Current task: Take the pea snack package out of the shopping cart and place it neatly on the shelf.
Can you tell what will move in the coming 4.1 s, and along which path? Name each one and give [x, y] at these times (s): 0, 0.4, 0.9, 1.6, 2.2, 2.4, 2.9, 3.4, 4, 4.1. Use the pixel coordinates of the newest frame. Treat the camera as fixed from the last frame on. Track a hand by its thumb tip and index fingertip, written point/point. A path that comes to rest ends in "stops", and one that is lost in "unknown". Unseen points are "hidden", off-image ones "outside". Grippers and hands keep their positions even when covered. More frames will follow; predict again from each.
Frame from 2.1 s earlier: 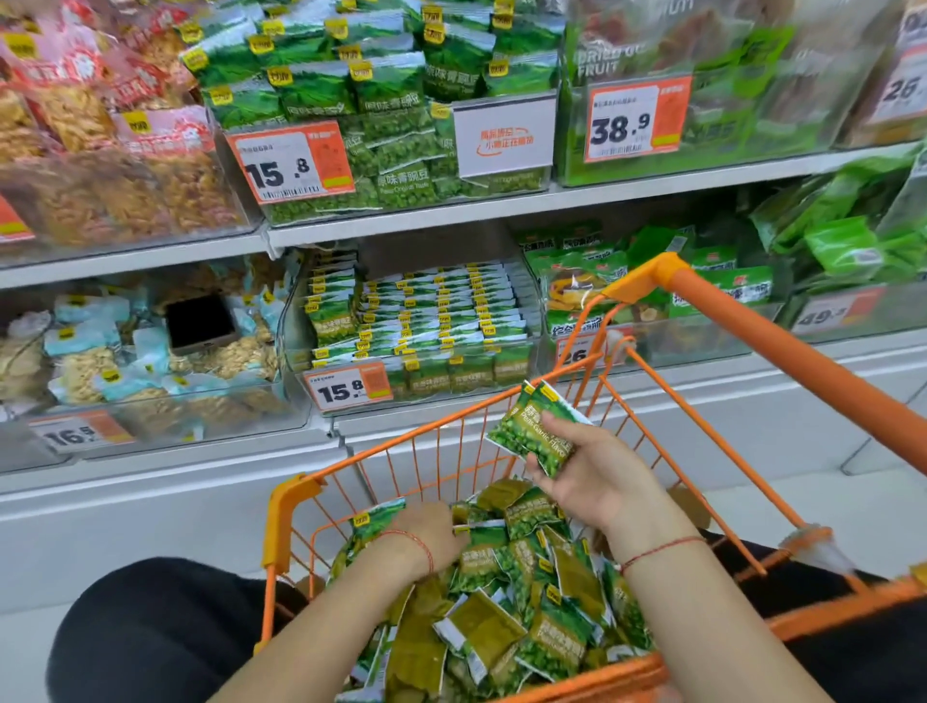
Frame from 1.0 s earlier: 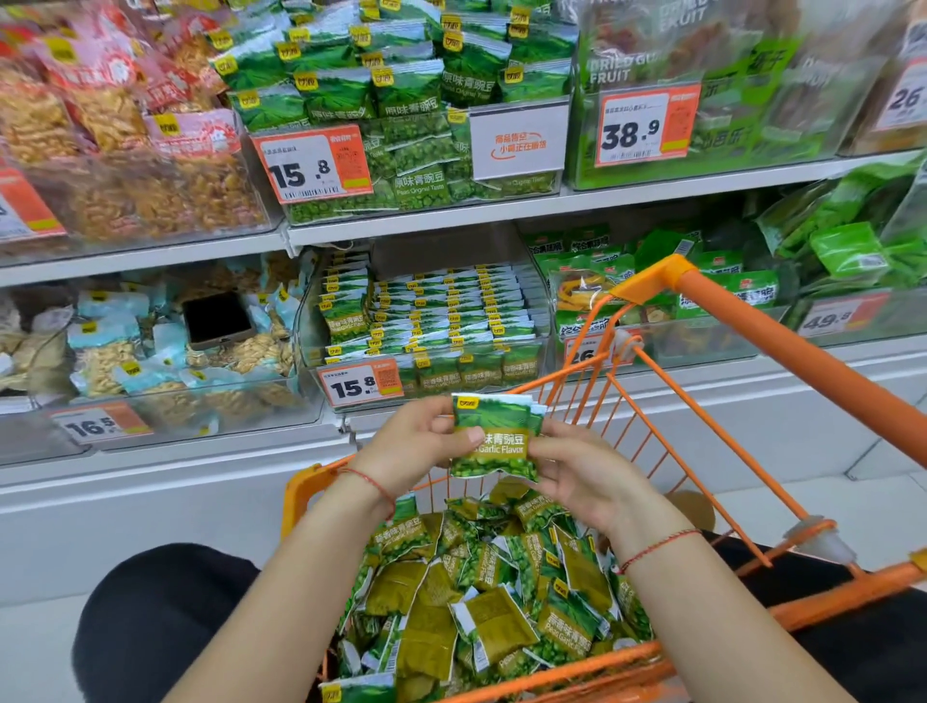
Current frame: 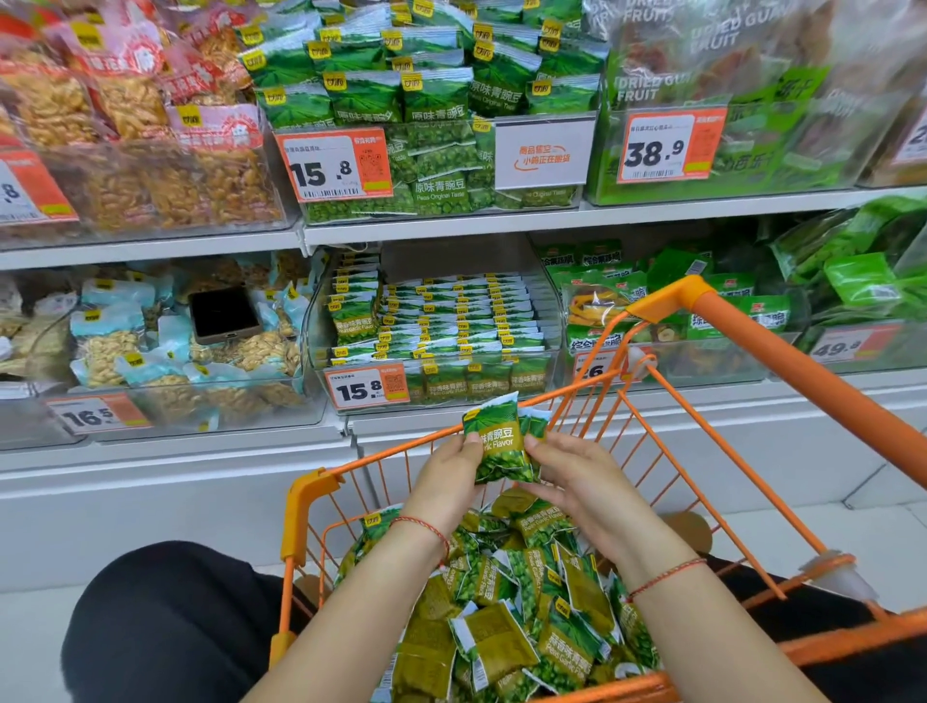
stack of green pea snack packets: [501, 439] [491, 434] [397, 342] [348, 322] [348, 328] [341, 338] stops
left hand: [475, 427]/[495, 434] [465, 416]/[473, 434] [376, 338]/[388, 366] [288, 315]/[275, 296] [277, 312]/[265, 293] [277, 314]/[269, 297] [284, 314]/[279, 297] [286, 313]/[285, 296] [460, 450]/[485, 450] [495, 500]/[511, 498]
right hand: [520, 438]/[513, 441] [489, 430]/[508, 416] [392, 361]/[411, 344] [339, 324]/[378, 301] [348, 332]/[383, 290] [347, 340]/[351, 311] [345, 346]/[357, 299] [342, 351]/[358, 297] [473, 419]/[482, 423] [514, 487]/[531, 484]

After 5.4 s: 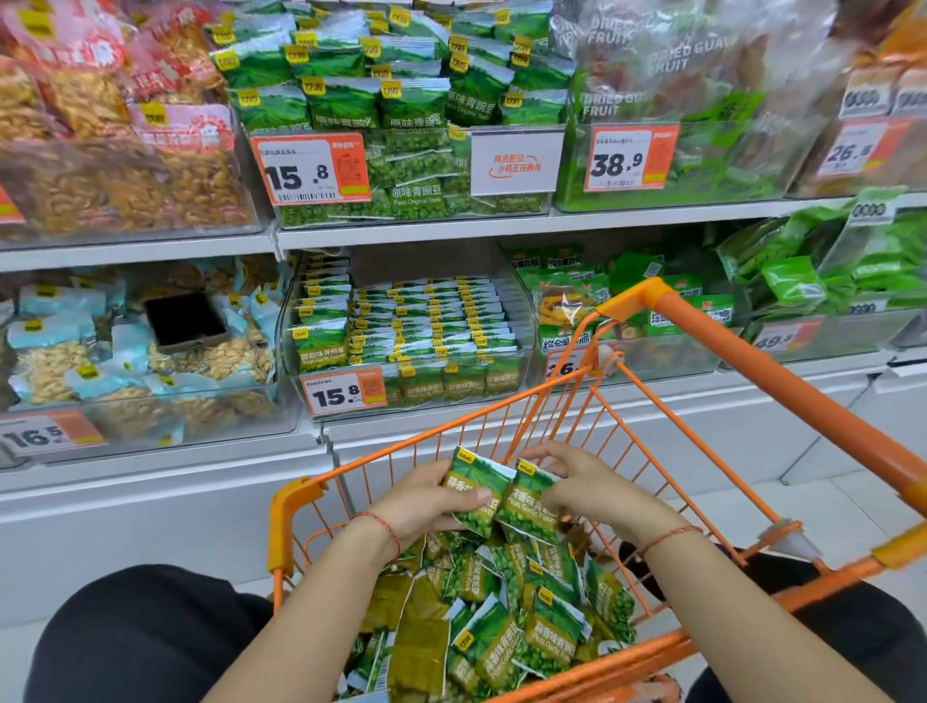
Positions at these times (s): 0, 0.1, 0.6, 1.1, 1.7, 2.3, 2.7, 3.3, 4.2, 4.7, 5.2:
stack of green pea snack packets: [503, 496] [505, 492] [517, 495] [553, 457] [540, 459] [503, 479] [503, 463] [513, 446] [367, 347] [311, 340] [322, 341]
left hand: [493, 491]/[487, 469] [497, 489]/[481, 452] [509, 470]/[504, 463] [557, 595]/[540, 577] [477, 455]/[474, 452] [494, 445]/[486, 449] [489, 425]/[478, 439] [498, 405]/[474, 411] [315, 312]/[327, 320] [209, 315]/[196, 300] [231, 322]/[225, 302]
right hand: [542, 500]/[514, 455] [538, 493]/[516, 450] [496, 477]/[508, 469] [548, 437]/[567, 426] [531, 434]/[554, 421] [524, 427]/[515, 440] [516, 422]/[518, 420] [504, 445]/[536, 403] [356, 355]/[381, 315] [305, 345]/[307, 298] [312, 351]/[317, 341]

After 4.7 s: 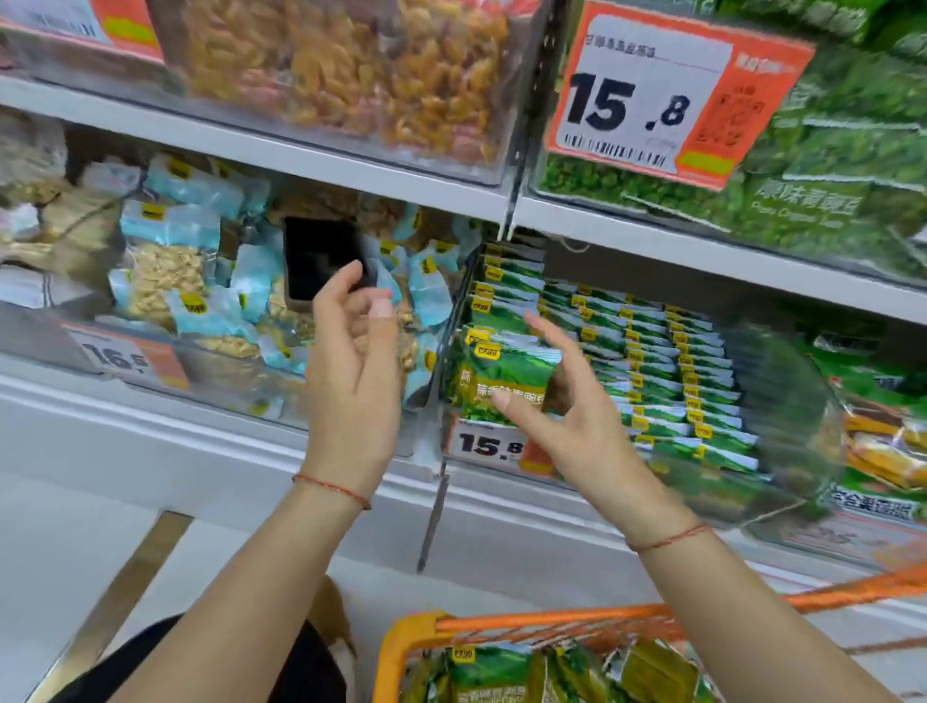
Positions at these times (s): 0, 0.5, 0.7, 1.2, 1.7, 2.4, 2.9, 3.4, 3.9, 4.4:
stack of green pea snack packets: [503, 378] [512, 381] [562, 372] [564, 368] [557, 345] [571, 332] [599, 307] [567, 258] stops
left hand: [377, 299]/[364, 263] [402, 315]/[399, 276] [463, 368]/[468, 341] [472, 387]/[464, 373] [446, 383]/[475, 341] [460, 382]/[467, 322] [489, 365]/[463, 325] stops
right hand: [492, 385]/[517, 308] [495, 392]/[505, 378] [543, 352]/[576, 383] [569, 340]/[587, 345] [558, 327]/[533, 322] [575, 319]/[548, 314] [603, 303]/[602, 296] [579, 269]/[579, 261] [569, 281]/[581, 287] [592, 274]/[582, 283]

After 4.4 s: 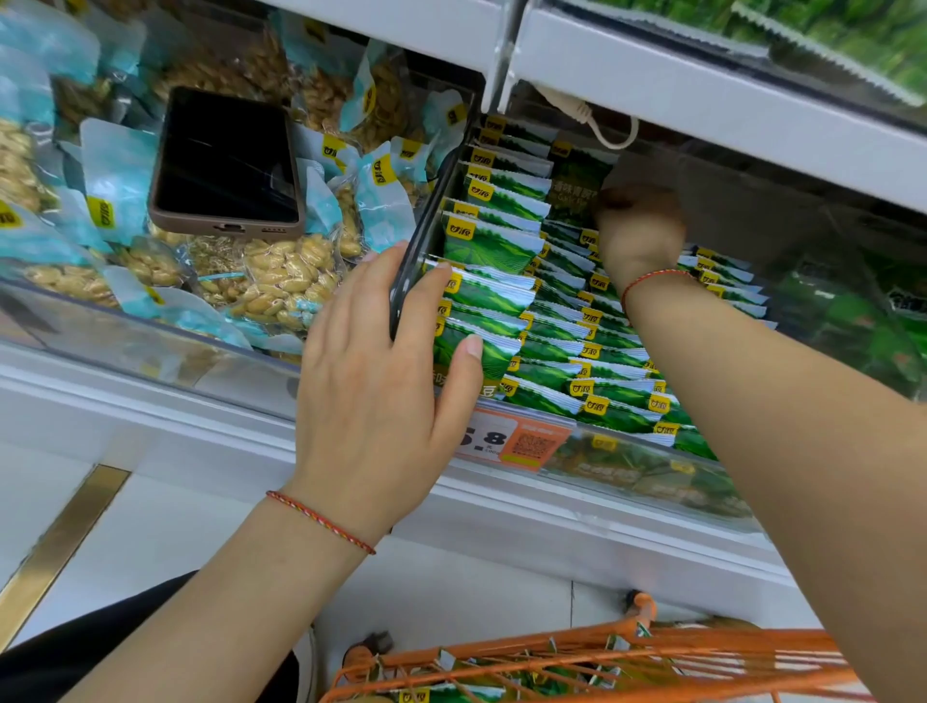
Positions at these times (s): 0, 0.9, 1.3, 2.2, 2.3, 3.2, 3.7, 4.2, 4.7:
left hand: [458, 326]/[431, 268] [547, 489]/[542, 363] outside outside outside outside outside outside outside
right hand: [612, 200]/[597, 213] [778, 404]/[781, 437] outside outside outside outside outside outside outside

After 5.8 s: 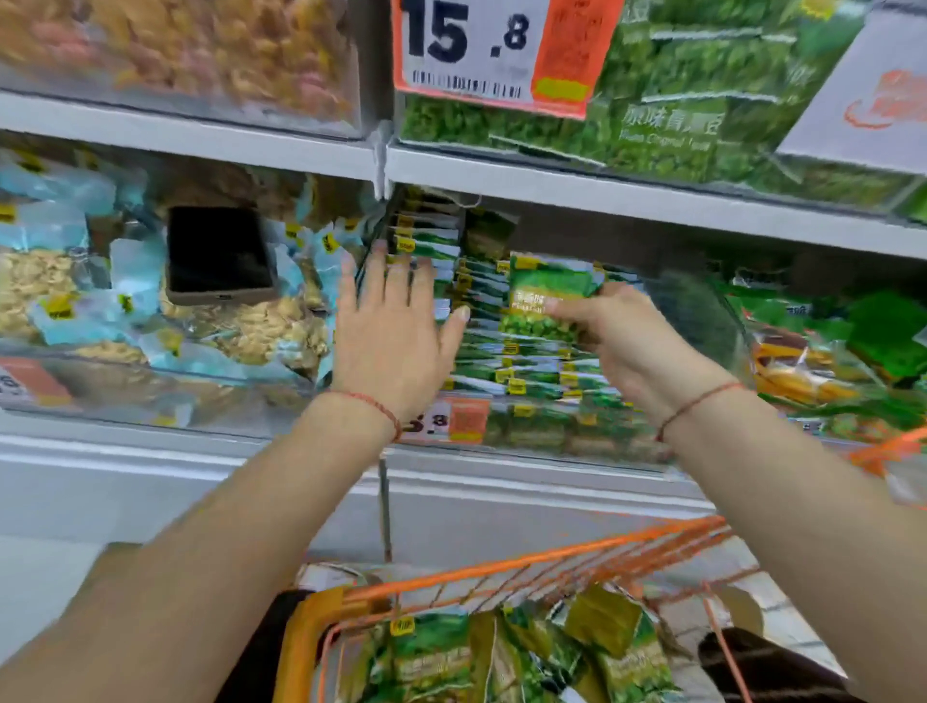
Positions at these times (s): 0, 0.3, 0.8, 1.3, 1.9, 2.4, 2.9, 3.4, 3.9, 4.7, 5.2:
stack of green pea snack packets: [547, 299] [511, 262] [489, 244] [485, 245] [484, 247] [492, 251] stops
stack of green pea snack packets: hidden hidden hidden hidden hidden hidden hidden hidden [594, 628] outside [689, 605]
left hand: [464, 305]/[420, 274] [458, 297]/[425, 268] [458, 296]/[428, 265] [454, 298]/[429, 269] [455, 299]/[428, 276] [540, 519]/[527, 475] [386, 665]/[403, 618] [378, 647]/[414, 607] [481, 688]/[503, 628] outside/[631, 701] [521, 696]/[527, 657]
right hand: [520, 296]/[552, 283] [500, 259]/[520, 256] [492, 257]/[505, 255] [483, 246]/[511, 236] [501, 257]/[529, 232] [561, 428]/[550, 428] outside/[578, 670] outside/[543, 662] [597, 638]/[629, 574] [693, 615]/[640, 629] [682, 590]/[668, 554]

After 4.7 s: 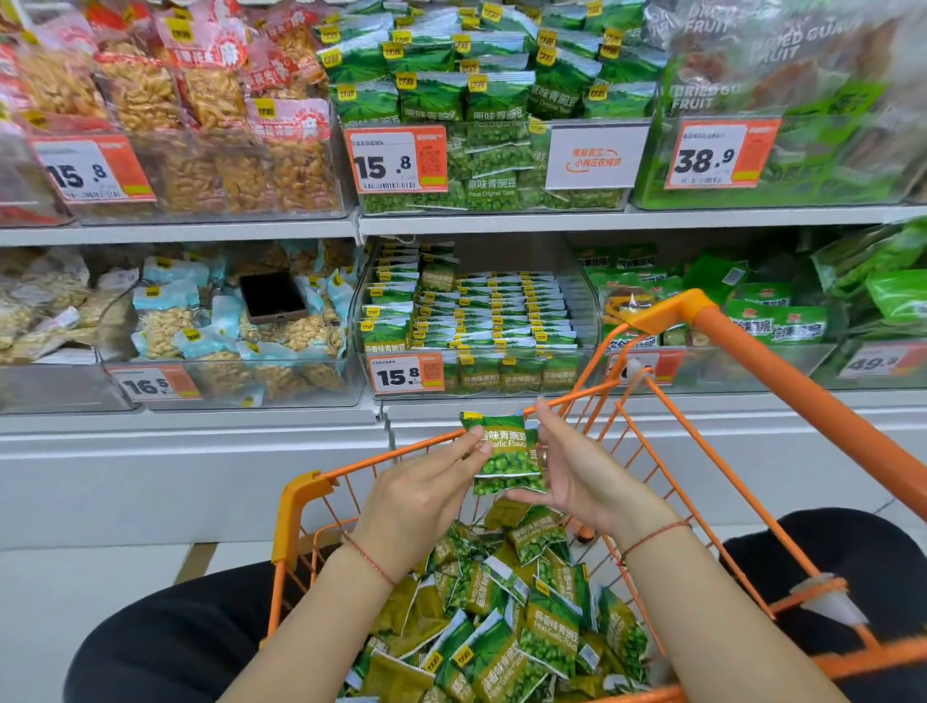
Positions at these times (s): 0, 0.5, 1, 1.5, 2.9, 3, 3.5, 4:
stack of green pea snack packets: [504, 452] [556, 434] [560, 421] [512, 444] [510, 428] [508, 424] [504, 416] [510, 418]
left hand: [471, 470]/[491, 439] [477, 518]/[485, 507] [496, 493]/[483, 510] [484, 418]/[475, 429] [500, 407]/[485, 386] [501, 404]/[479, 383] [500, 398]/[463, 372] [498, 399]/[475, 385]
right hand: [523, 405]/[503, 421] [539, 416]/[550, 417] [545, 396]/[565, 399] [535, 399]/[510, 416] [502, 423]/[549, 393] [500, 418]/[545, 391] [505, 410]/[544, 385] [501, 422]/[526, 396]

